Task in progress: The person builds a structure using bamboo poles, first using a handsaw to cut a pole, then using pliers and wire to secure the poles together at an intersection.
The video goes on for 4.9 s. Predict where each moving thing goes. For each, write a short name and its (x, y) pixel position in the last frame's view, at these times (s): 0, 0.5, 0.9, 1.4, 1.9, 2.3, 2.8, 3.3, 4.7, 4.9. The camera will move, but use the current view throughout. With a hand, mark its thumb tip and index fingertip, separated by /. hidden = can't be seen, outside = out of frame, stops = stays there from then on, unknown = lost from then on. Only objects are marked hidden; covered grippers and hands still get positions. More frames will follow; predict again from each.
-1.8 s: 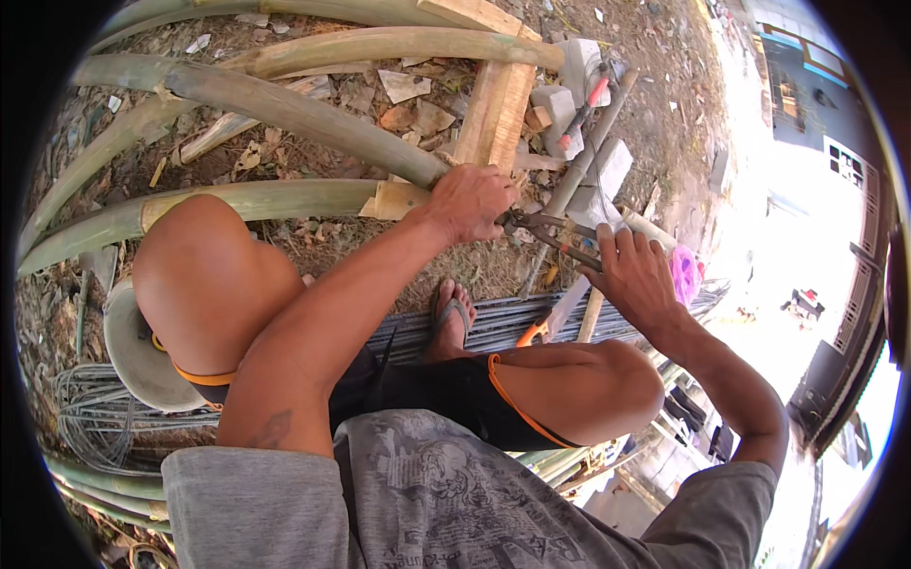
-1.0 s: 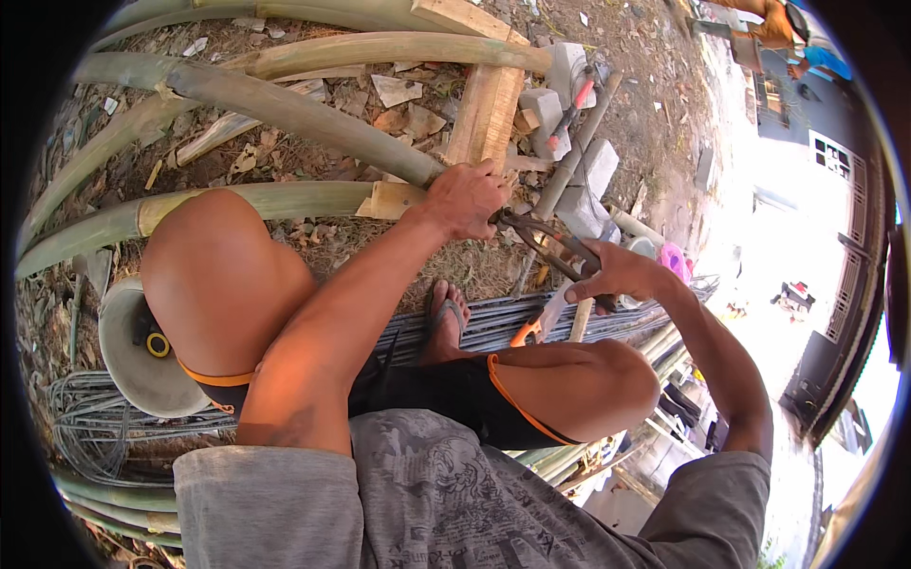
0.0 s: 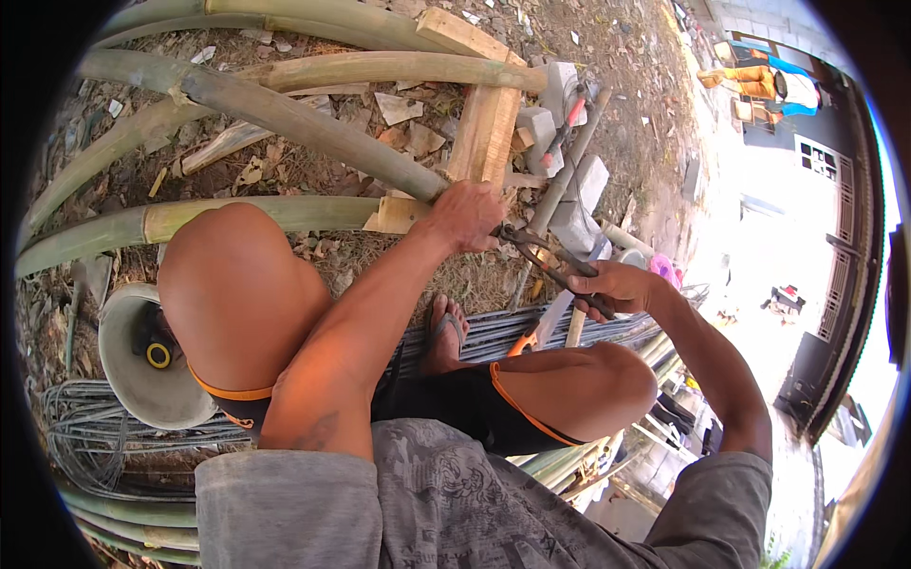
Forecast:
dark metal pliers: (554, 260) (546, 238) (548, 245) (549, 253) (551, 248) (547, 246) (551, 233) (555, 237) (565, 260) (552, 249)
right hand: (567, 280)/(567, 289) (584, 262)/(579, 220) (573, 272)/(588, 267) (570, 294)/(576, 264) (573, 276)/(593, 282) (571, 285)/(586, 269) (591, 251)/(587, 209) (582, 261)/(604, 259) (580, 307)/(570, 275) (581, 283)/(582, 243)

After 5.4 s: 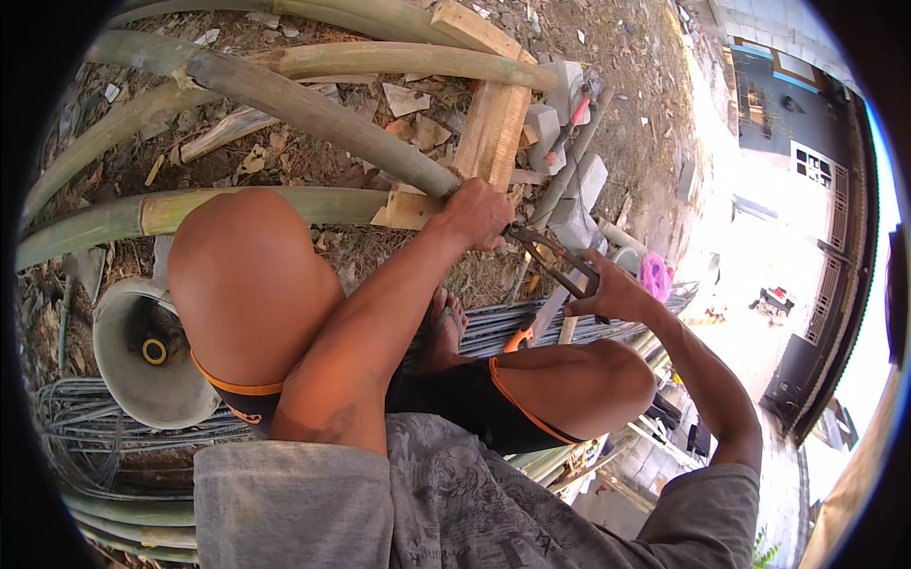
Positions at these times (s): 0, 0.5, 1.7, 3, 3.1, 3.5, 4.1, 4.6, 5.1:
dark metal pliers: (555, 260) (556, 267) (513, 291) (475, 281) (469, 284) (467, 276) (471, 278) (498, 241) (555, 232)
left hand: (500, 247)/(487, 222) (501, 245)/(490, 217) (486, 243)/(490, 203) (496, 232)/(495, 220) (489, 239)/(490, 227) (498, 234)/(500, 228) (476, 303)/(484, 295) (426, 231)/(477, 172) (426, 229)/(476, 166)
right hand: (571, 304)/(578, 280) (577, 285)/(568, 295) (519, 318)/(498, 299) (467, 305)/(465, 286) (461, 307)/(459, 288) (459, 303)/(455, 286) (463, 302)/(461, 281) (479, 272)/(490, 235) (524, 261)/(536, 231)

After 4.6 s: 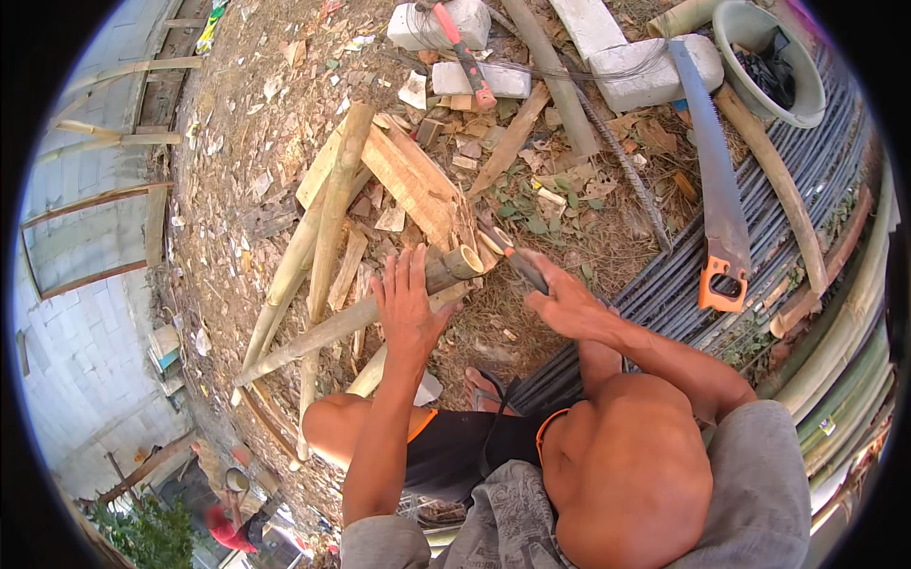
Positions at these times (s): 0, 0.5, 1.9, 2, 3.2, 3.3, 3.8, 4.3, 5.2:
dark metal pliers: (512, 256) (543, 185) (600, 258) stops
thin length of tie wire: hidden hidden hidden hidden (527, 70) (522, 70) (503, 75) (510, 87) (500, 94)
left hand: (454, 309)/(420, 249) (460, 303)/(414, 246) (402, 224)/(370, 212) (412, 227)/(383, 215) (431, 231)/(424, 233) (434, 231)/(428, 233) (462, 101)/(467, 109) (475, 79)/(484, 84) (476, 91)/(479, 95)
right hand: (534, 293)/(522, 244) (550, 250)/(550, 191) (492, 245)/(505, 232) (478, 238)/(491, 229) (521, 70)/(538, 70) (524, 74)/(539, 77) (513, 77)/(520, 80) (519, 84)/(526, 88) (512, 93)/(517, 98)

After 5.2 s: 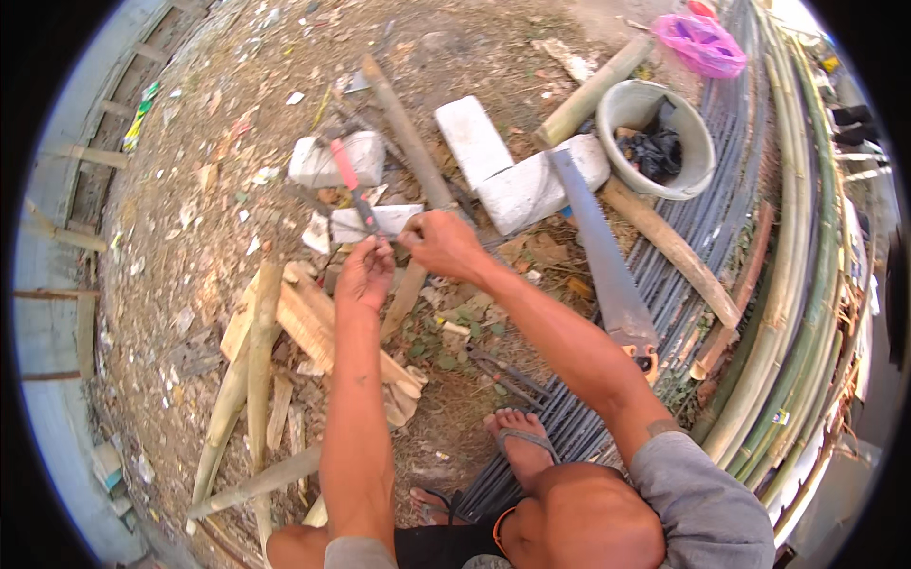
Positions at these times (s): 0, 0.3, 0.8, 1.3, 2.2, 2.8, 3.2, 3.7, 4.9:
thin length of tie wire: (394, 238) (399, 240) (397, 240) (397, 242) (392, 246) (365, 225) (352, 223) (298, 349) (195, 500)
left hand: (372, 236)/(375, 238) (372, 248)/(378, 245) (374, 244)/(379, 244) (370, 248)/(377, 250) (363, 248)/(368, 250) (310, 267)/(331, 266) (301, 279)/(315, 294) (186, 508)/(199, 517) (165, 502)/(165, 504)
right hand: (405, 240)/(411, 241) (407, 238)/(413, 240) (403, 252)/(417, 251) (404, 253)/(420, 251) (397, 251)/(412, 252) (393, 230)/(397, 226) (419, 190)/(426, 186) (462, 108)/(465, 94) (222, 533)/(250, 525)

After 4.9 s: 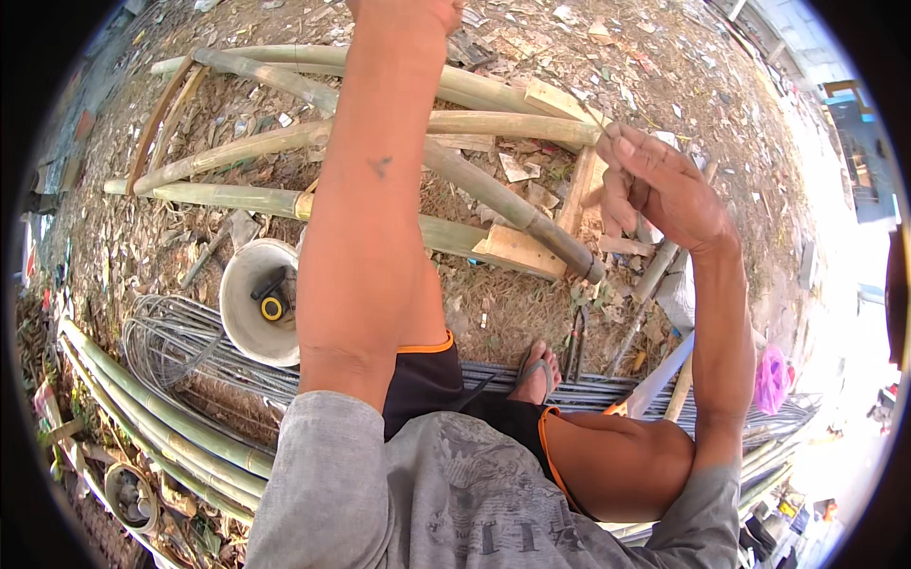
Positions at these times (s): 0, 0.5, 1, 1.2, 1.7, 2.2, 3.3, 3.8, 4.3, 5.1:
thin length of tie wire: (548, 64) (478, 123) (614, 110) (634, 138) (622, 126) (615, 134) (550, 104) (581, 134) (638, 148) (556, 100)
left hand: outside (350, 13)/(357, 6) (587, 99)/(599, 121) (611, 155)/(614, 174) (608, 90)/(601, 87) (614, 137)/(601, 131) (535, 54)/(531, 53) unknown
right hand: (618, 134)/(593, 165) (607, 220)/(592, 204) (652, 120)/(627, 122) (689, 113)/(650, 108) (644, 153)/(633, 151) (625, 146)/(616, 148) (561, 156)/(564, 139) (587, 173)/(590, 161) (645, 183)/(648, 177) (586, 167)/(592, 115)

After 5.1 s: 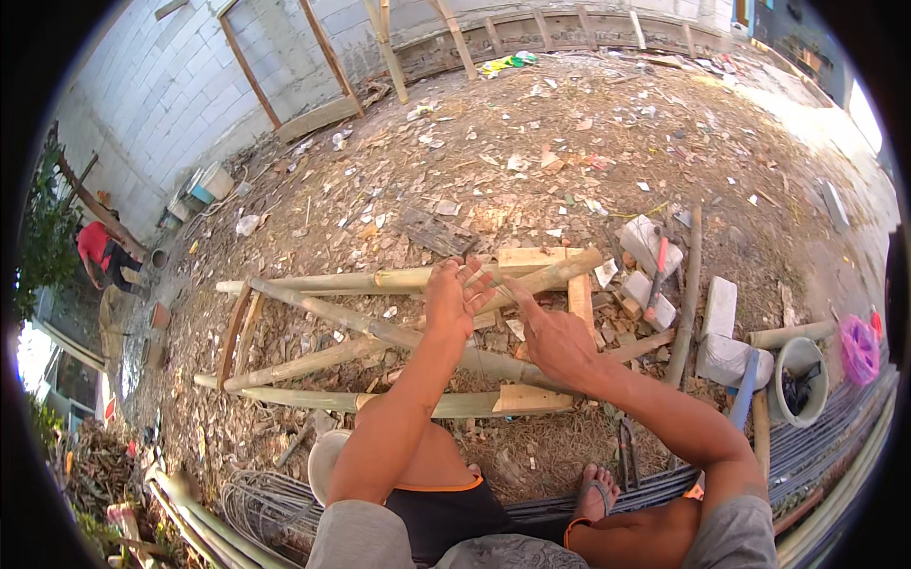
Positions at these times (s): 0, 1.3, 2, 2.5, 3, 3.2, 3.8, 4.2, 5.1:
thin length of tie wire: (490, 282) (516, 268) (513, 272) (522, 268) (517, 265) (511, 262) (410, 295) (396, 308) (395, 338)
left hand: (453, 262)/(461, 259) (509, 274)/(515, 280) (507, 280)/(519, 287) (512, 277)/(528, 281) (515, 276)/(532, 283) (510, 275)/(526, 286) (347, 253)/(365, 237) (293, 261)/(303, 243) (256, 289)/(261, 274)
right hand: (529, 321)/(512, 282) (523, 262)/(523, 259) (521, 267)/(519, 251) (529, 251)/(516, 245) (524, 252)/(522, 240) (517, 253)/(520, 233) (475, 342)/(467, 326) (515, 354)/(494, 331) (532, 400)/(541, 397)

